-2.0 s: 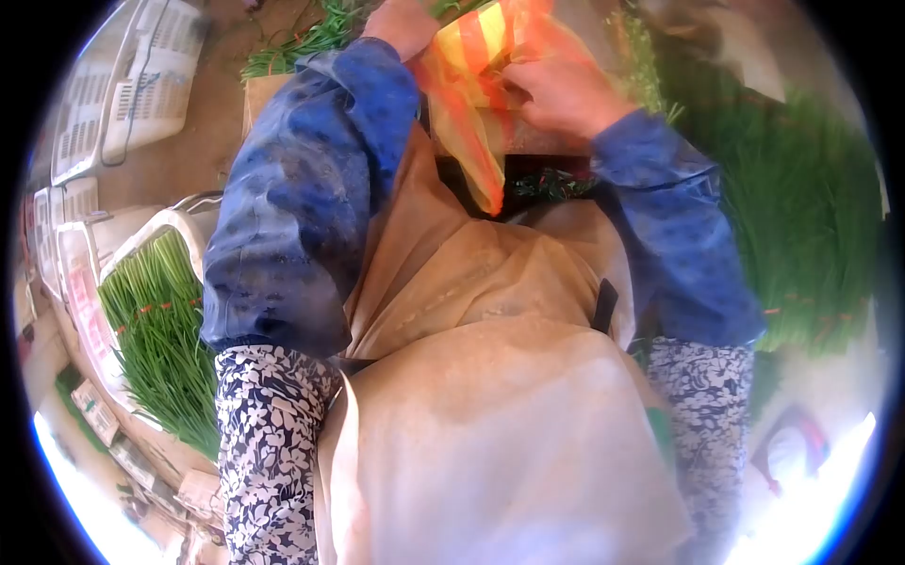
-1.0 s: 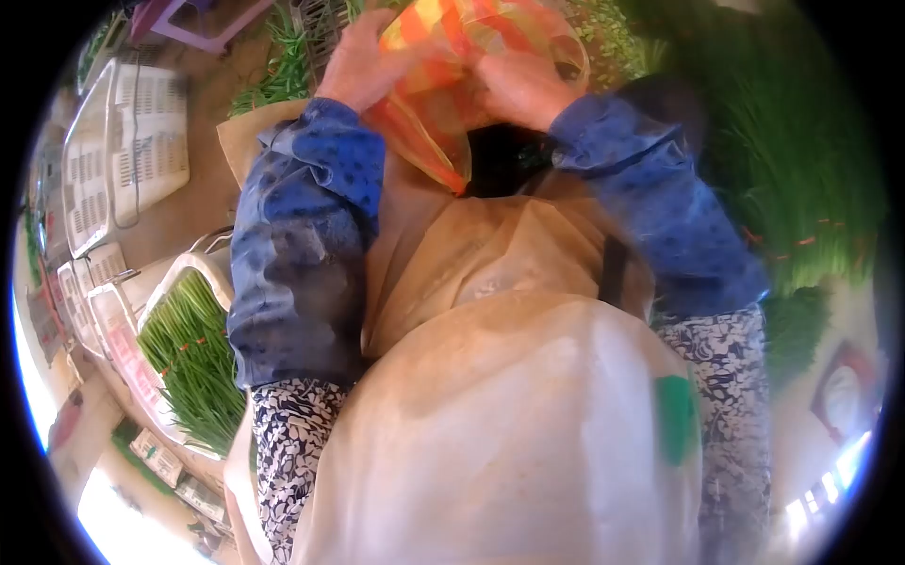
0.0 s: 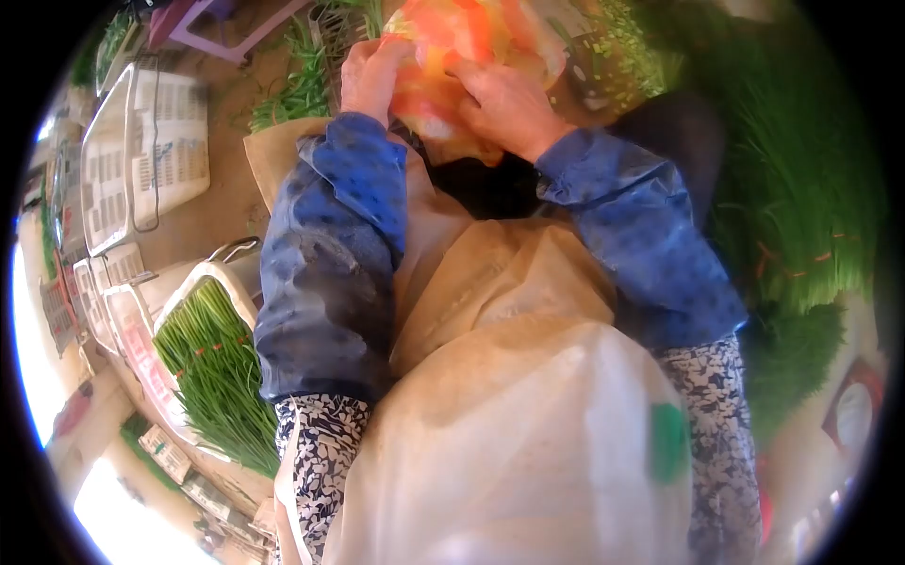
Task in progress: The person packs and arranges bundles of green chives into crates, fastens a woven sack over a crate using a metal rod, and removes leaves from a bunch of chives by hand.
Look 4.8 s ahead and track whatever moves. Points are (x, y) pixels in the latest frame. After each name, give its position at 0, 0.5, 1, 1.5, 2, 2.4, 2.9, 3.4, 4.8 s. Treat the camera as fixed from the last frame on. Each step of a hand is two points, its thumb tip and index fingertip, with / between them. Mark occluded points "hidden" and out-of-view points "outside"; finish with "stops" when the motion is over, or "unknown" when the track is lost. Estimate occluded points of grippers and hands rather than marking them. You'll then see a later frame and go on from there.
orange and yellow plastic bag: (464, 64) (477, 62) (473, 46) (469, 63) (479, 64) (478, 67) (477, 75) (480, 67) (484, 62)
sheet of label stickers: hidden hidden hidden (435, 83) (446, 82) (445, 82) (454, 77) (450, 75) (453, 83)
left hand: (397, 44)/(396, 44) (445, 46)/(438, 45) (465, 36)/(448, 27) (420, 58)/(423, 49) (434, 66)/(430, 49) (436, 66)/(433, 53) (438, 60)/(432, 49) (440, 54)/(430, 36) (446, 49)/(432, 39)
right hand: (470, 96)/(452, 72) (457, 72)/(454, 47) (451, 68)/(448, 45) (453, 85)/(452, 64) (466, 71)/(454, 46) (457, 69)/(455, 60) (472, 47)/(475, 42) (467, 56)/(461, 44) (458, 54)/(463, 47)

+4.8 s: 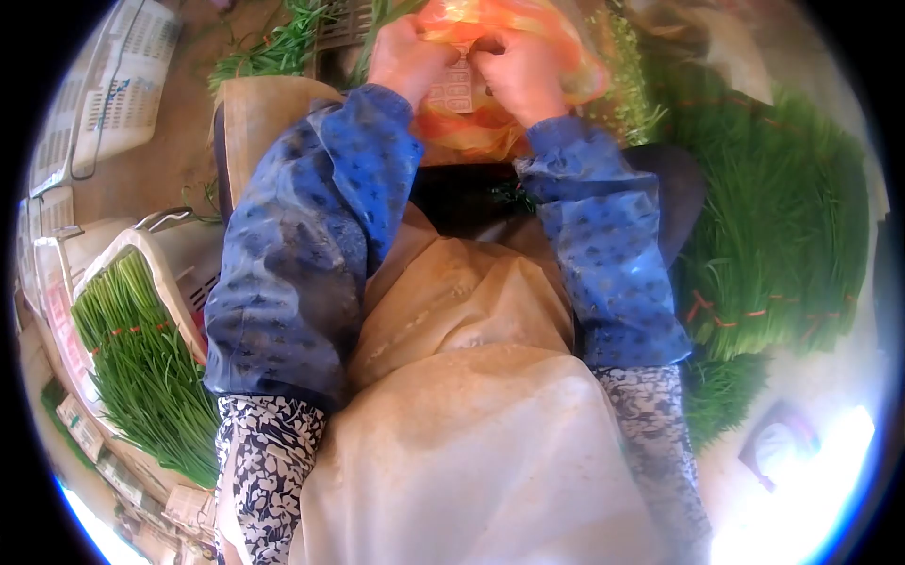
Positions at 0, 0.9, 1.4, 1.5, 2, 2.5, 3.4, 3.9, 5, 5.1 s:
orange and yellow plastic bag: (495, 71) (422, 106) (341, 110) stops
small white label sticker: hidden (427, 29) outside (168, 46) (95, 436) (122, 470) (179, 507) (189, 495) hidden hidden
left hand: (457, 45)/(444, 29) (438, 65)/(397, 23) (204, 412)/(177, 407) (221, 453)/(196, 455) (207, 500)/(192, 511) (204, 455)/(181, 467) (197, 489)/(196, 500) (202, 488)/(197, 506) (145, 430)/(137, 421) (155, 430)/(147, 422)
right hand: (469, 53)/(474, 48) (486, 25)/(470, 24) outside (175, 41)/(179, 49) (87, 427)/(89, 423) (113, 461)/(112, 459) (175, 510)/(174, 511) (194, 494)/(194, 493) (165, 463)/(143, 457) (168, 462)/(149, 458)

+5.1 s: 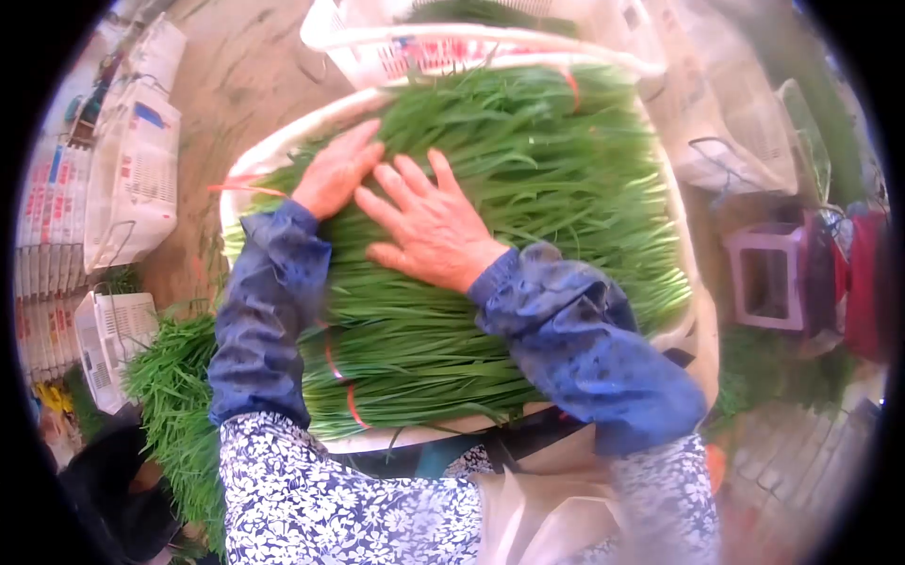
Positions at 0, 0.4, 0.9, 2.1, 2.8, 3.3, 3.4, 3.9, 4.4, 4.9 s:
left hand: (367, 161)/(375, 139) (274, 210)/(259, 157) (348, 343)/(310, 300) (278, 309)/(263, 287) (277, 304)/(268, 302) (277, 307)/(269, 303) (275, 308)/(268, 304) (276, 312)/(269, 307) (266, 306)/(261, 301) (280, 318)/(238, 283)
right hand: (374, 249)/(366, 186) (362, 313)/(328, 248) (422, 327)/(395, 284) (328, 306)/(329, 298) (322, 289)/(321, 276) (310, 321)/(309, 316) (315, 308)/(321, 303) (303, 306)/(300, 295) (286, 306)/(298, 296) (689, 115)/(687, 91)

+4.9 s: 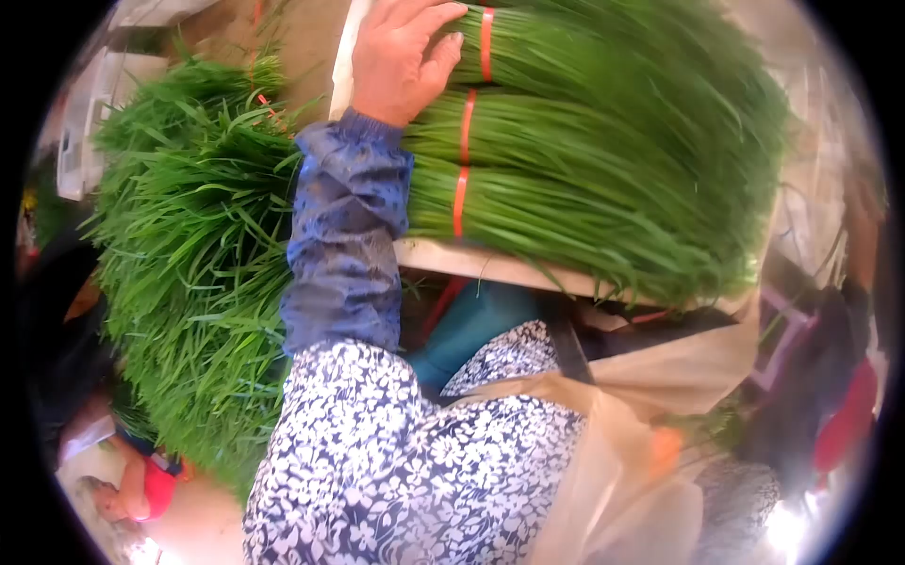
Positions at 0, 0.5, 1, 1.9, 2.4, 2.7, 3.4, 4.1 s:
tied bundle of green chives: hidden hidden hidden hidden hidden (722, 324) (778, 363) (698, 290)
tied bundle of green chives: hidden hidden hidden hidden hidden (725, 307) (725, 307) (633, 459)
left hand: (448, 38)/outside (573, 79)/(589, 37) unknown
right hand: (845, 171)/(845, 158) (614, 276)/(612, 256) (615, 264)/(617, 246) (620, 291)/(619, 277) (790, 349)/(797, 331) (727, 298)/(733, 295) (793, 337)/(794, 335) (683, 458)/(683, 457)

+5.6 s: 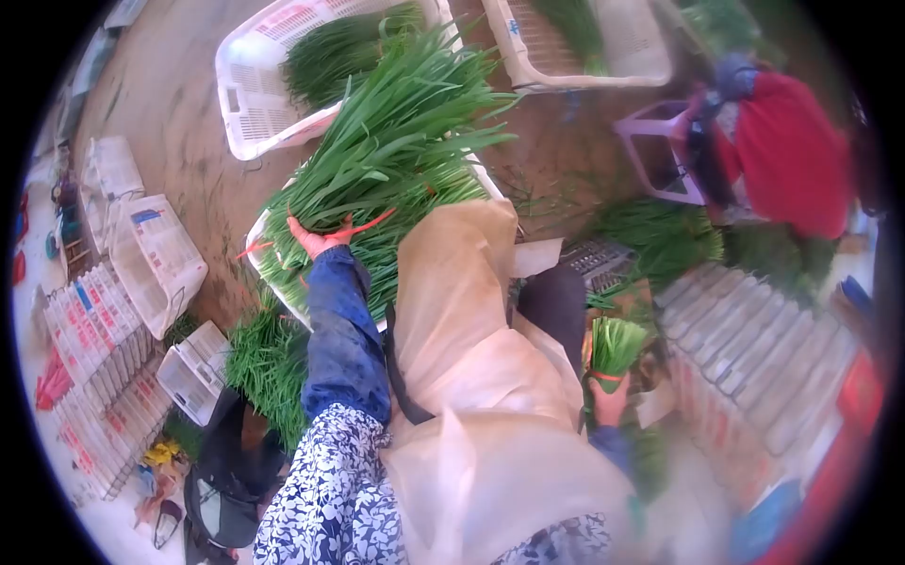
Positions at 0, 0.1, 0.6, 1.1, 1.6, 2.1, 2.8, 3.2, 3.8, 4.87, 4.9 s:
tied bundle of green chives: (382, 148) (375, 145) (281, 206) (305, 64) (331, 73) (355, 74) stops
tied bundle of green chives: (614, 360) (616, 363) (635, 318) (693, 233) (621, 67) outside (344, 39) stops
white plastic crate with red print: (318, 71) (318, 71) (318, 71) (318, 71) (318, 71) (312, 46) (342, 54) (359, 41) (360, 45) (280, 79) (280, 80)
left hand: (285, 217)/(302, 200) (281, 220)/(300, 201) (215, 204)/(217, 194) (356, 12)/outside (352, 40)/(365, 15) (383, 65)/(364, 70) (435, 56)/(440, 76) (451, 19)/(442, 36) (284, 96)/(262, 102) (274, 132)/(254, 153) (274, 132)/(254, 153)
right hand: (594, 382)/(628, 367) (591, 387)/(622, 375) (620, 351)/(648, 335) (699, 255)/(708, 230) (615, 41)/outside outside (426, 10)/(433, 5) outside outside (304, 76)/(302, 86) (305, 76)/(303, 86)

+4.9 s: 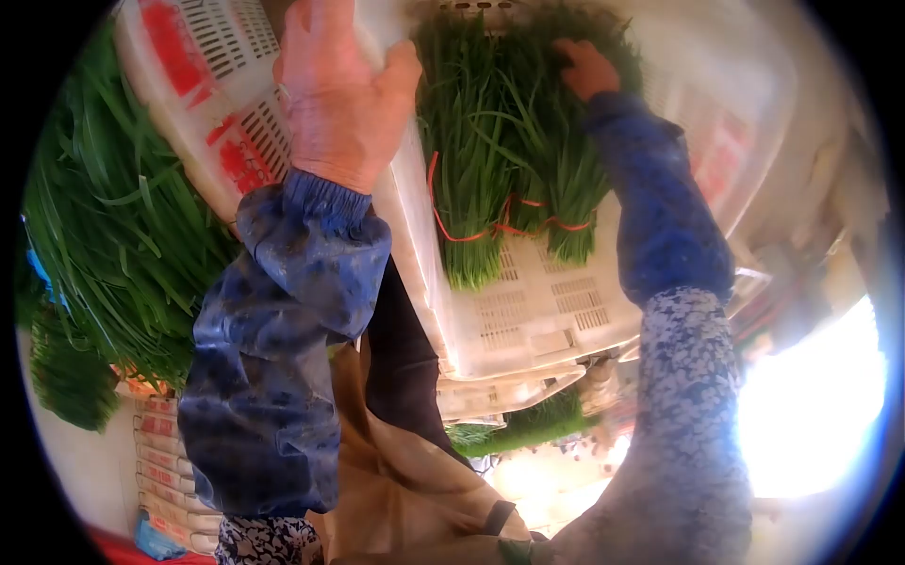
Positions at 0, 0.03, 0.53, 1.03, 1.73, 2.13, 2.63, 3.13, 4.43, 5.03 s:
white plastic crate with red print: (566, 184) (565, 180) (563, 168) (584, 189) stops
left hand: (388, 51)/outside (388, 51)/outside (384, 42)/outside (445, 130)/outside (243, 367)/(236, 350) (243, 248)/(248, 246) (292, 235)/(294, 234) (139, 121)/(158, 127) unknown

